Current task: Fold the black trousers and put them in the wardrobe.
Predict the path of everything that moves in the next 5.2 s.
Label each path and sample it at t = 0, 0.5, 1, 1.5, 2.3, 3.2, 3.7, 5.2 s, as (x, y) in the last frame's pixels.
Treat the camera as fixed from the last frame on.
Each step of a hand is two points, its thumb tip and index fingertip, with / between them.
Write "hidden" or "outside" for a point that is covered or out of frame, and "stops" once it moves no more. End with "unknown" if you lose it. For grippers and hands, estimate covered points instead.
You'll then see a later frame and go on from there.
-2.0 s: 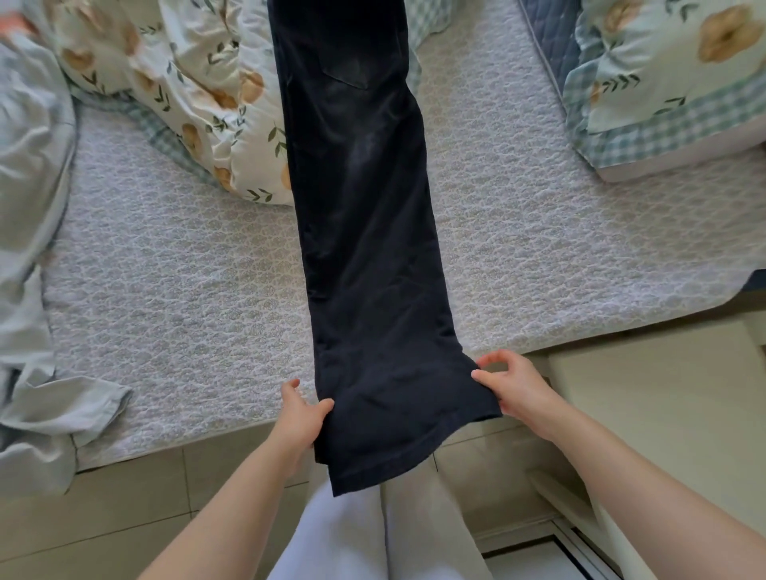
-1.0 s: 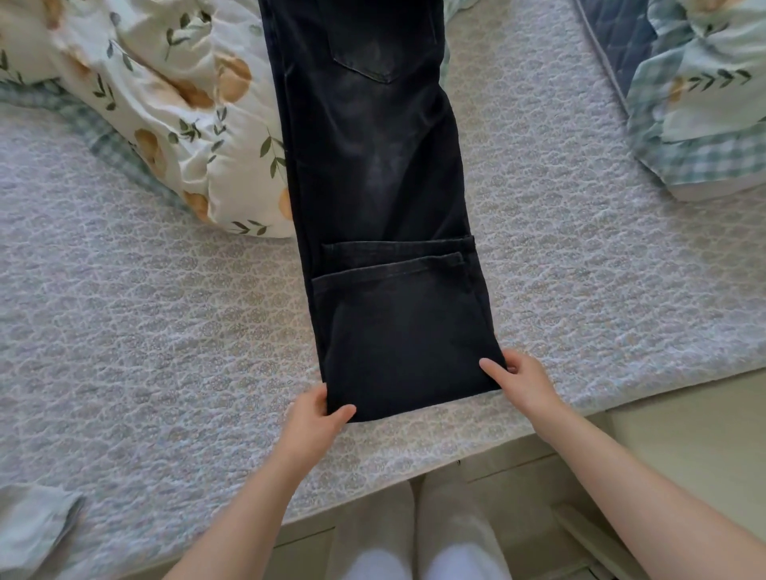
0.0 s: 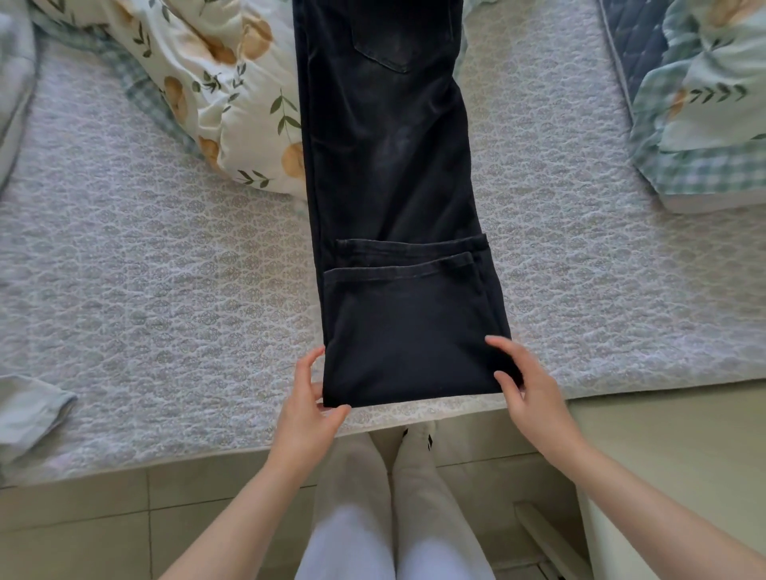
black trousers: (395, 206) (421, 262) (422, 210) (411, 171) (418, 205) (444, 253) (435, 262) (445, 264)
left hand: (348, 406)/(328, 350) (358, 486)/(368, 432) (363, 373)/(370, 373) (361, 220)/(358, 224) (380, 323)/(382, 326) (466, 334)/(466, 261) (436, 358)/(461, 355) (482, 354)/(488, 350)
right hand: (497, 375)/(487, 340) (557, 469)/(523, 417) (541, 358)/(537, 345) (500, 204)/(487, 222) (510, 315)/(520, 322) (496, 341)/(495, 325) (514, 311)/(513, 315) (515, 270)/(526, 279)

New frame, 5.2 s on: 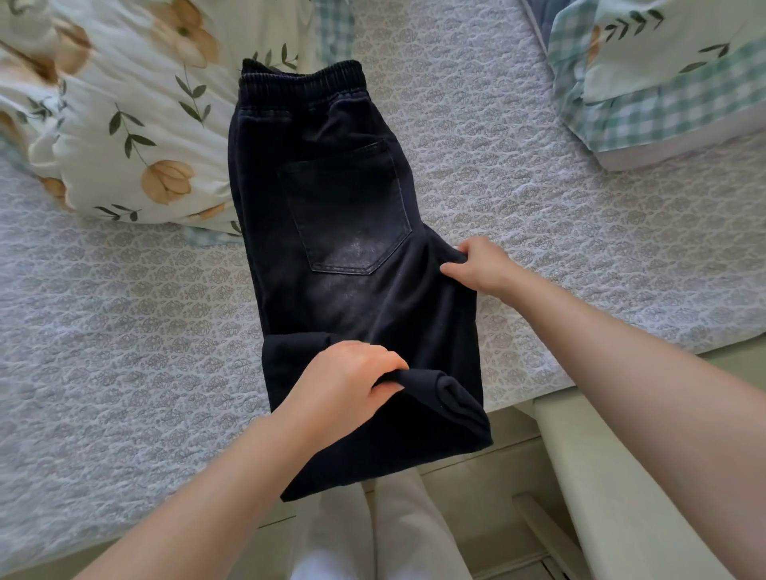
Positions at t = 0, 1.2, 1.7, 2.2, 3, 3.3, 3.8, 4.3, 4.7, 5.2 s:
black trousers: (353, 275) (336, 255) (342, 276) (346, 278) (351, 240) (350, 243) (355, 269) (353, 265) (355, 267) (359, 274)
left hand: (400, 377)/(408, 369) (371, 315)/(368, 282) (249, 363)/(311, 338) (267, 361)/(324, 329) (284, 290)/(286, 294) (284, 307)/(288, 292) (285, 320)/(274, 307) (258, 270)/(254, 305) (283, 358)/(278, 379) (285, 365)/(283, 387)
right hand: (442, 266)/(456, 273) (438, 287)/(407, 274) (455, 305)/(397, 326) (433, 307)/(380, 322) (443, 246)/(436, 271) (439, 275)/(434, 259) (443, 278)/(455, 265) (453, 219)/(453, 245) (442, 319)/(457, 322) (449, 327)/(465, 333)

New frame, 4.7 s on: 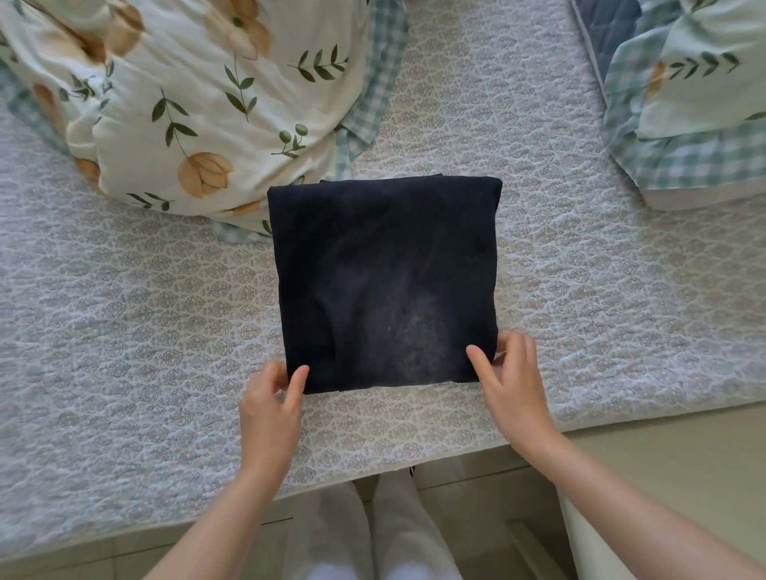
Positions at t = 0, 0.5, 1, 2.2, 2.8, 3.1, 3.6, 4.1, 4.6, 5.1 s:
black trousers: (388, 282) (389, 290) (390, 286) (398, 325) (270, 458) outside hidden hidden hidden hidden
left hand: (304, 369)/(297, 390) (304, 376)/(301, 398) (295, 272)/(295, 275) (321, 311)/(318, 323) (125, 453)/(165, 445) outside unknown
right hand: (473, 346)/(487, 351) (477, 354)/(493, 361) (472, 255)/(482, 244) (494, 289)/(490, 293) (418, 342)/(412, 341) (187, 466)/(210, 443) outside unknown

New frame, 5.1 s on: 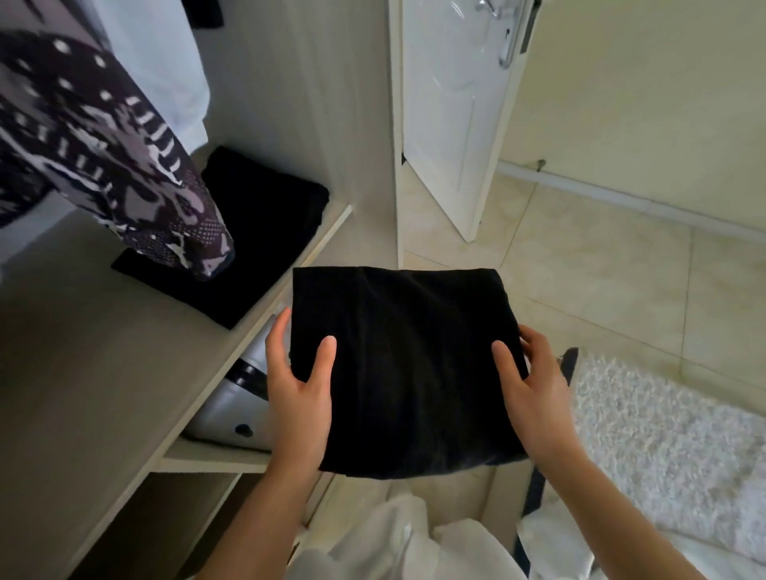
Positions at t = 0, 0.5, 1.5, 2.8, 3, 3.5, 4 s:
black trousers: (405, 371) (365, 269) (219, 137) (243, 209) (241, 209) (247, 200) (247, 200)
left hand: (329, 338)/(291, 307) (268, 287)/(229, 269) (95, 185)/(46, 175) (206, 286)/(197, 311) (210, 295)/(169, 297) (285, 323)/(264, 299) (419, 291)/(411, 274)
right hand: (499, 342)/(509, 322) (435, 239)/(434, 219) (242, 51)/(238, 33) (298, 185)/(281, 157) (305, 192)/(281, 169) (346, 233)/(330, 207) (456, 282)/(445, 267)

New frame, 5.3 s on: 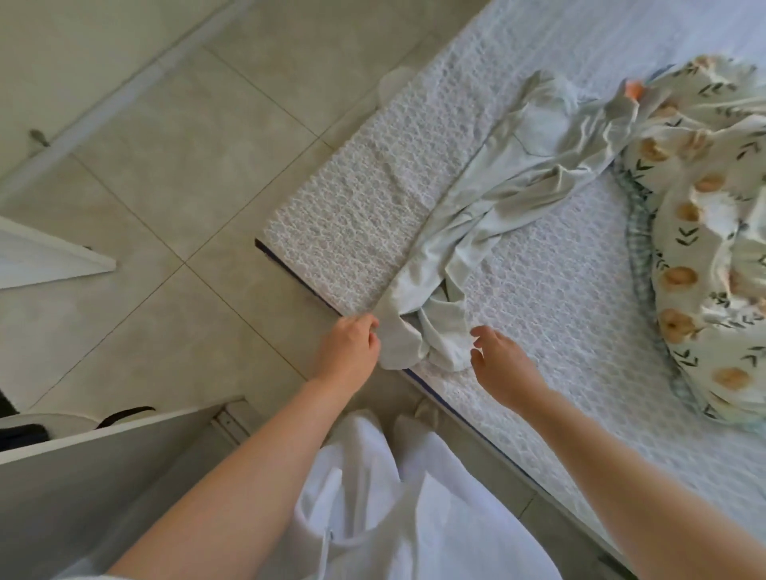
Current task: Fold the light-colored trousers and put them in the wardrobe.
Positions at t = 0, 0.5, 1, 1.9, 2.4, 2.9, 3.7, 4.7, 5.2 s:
light-colored trousers: (503, 191) (503, 191) (503, 191) (517, 183) (540, 193) (547, 242) (691, 493) outside hidden
left hand: (370, 329)/(374, 321) (437, 273)/(437, 269) (451, 203)/(446, 198) (474, 192)/(478, 184) (504, 208)/(510, 205) (547, 257)/(503, 244) (719, 480)/(763, 483) outside unknown
right hand: (476, 346)/(472, 330) (547, 293)/(544, 283) (535, 239)/(539, 243) (529, 214)/(539, 210) (553, 227)/(557, 217) (532, 301)/(538, 284) (719, 521)/(686, 517) outside unknown

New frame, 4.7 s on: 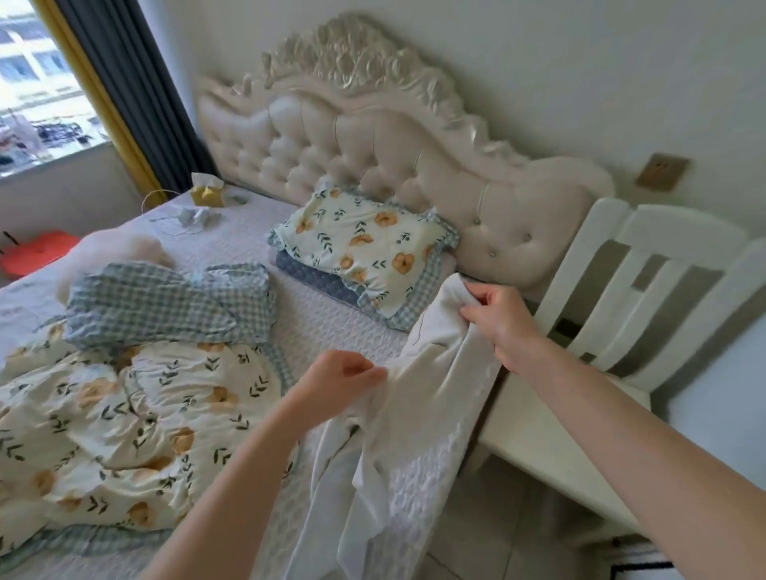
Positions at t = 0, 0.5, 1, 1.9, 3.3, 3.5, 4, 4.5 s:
light-colored trousers: (407, 407) (440, 360) (464, 330) (577, 235) (519, 162) (494, 156) (630, 51) outside
left hand: (382, 370)/(369, 391) (451, 255)/(438, 273) (449, 263)/(463, 250) (580, 33)/(579, 57) outside outside outside outside
right hand: (461, 309)/(455, 281) (446, 268)/(425, 255) (506, 267)/(498, 242) (589, 68)/(616, 49) (610, 312)/(593, 253) (624, 266)/(615, 240) outside unknown

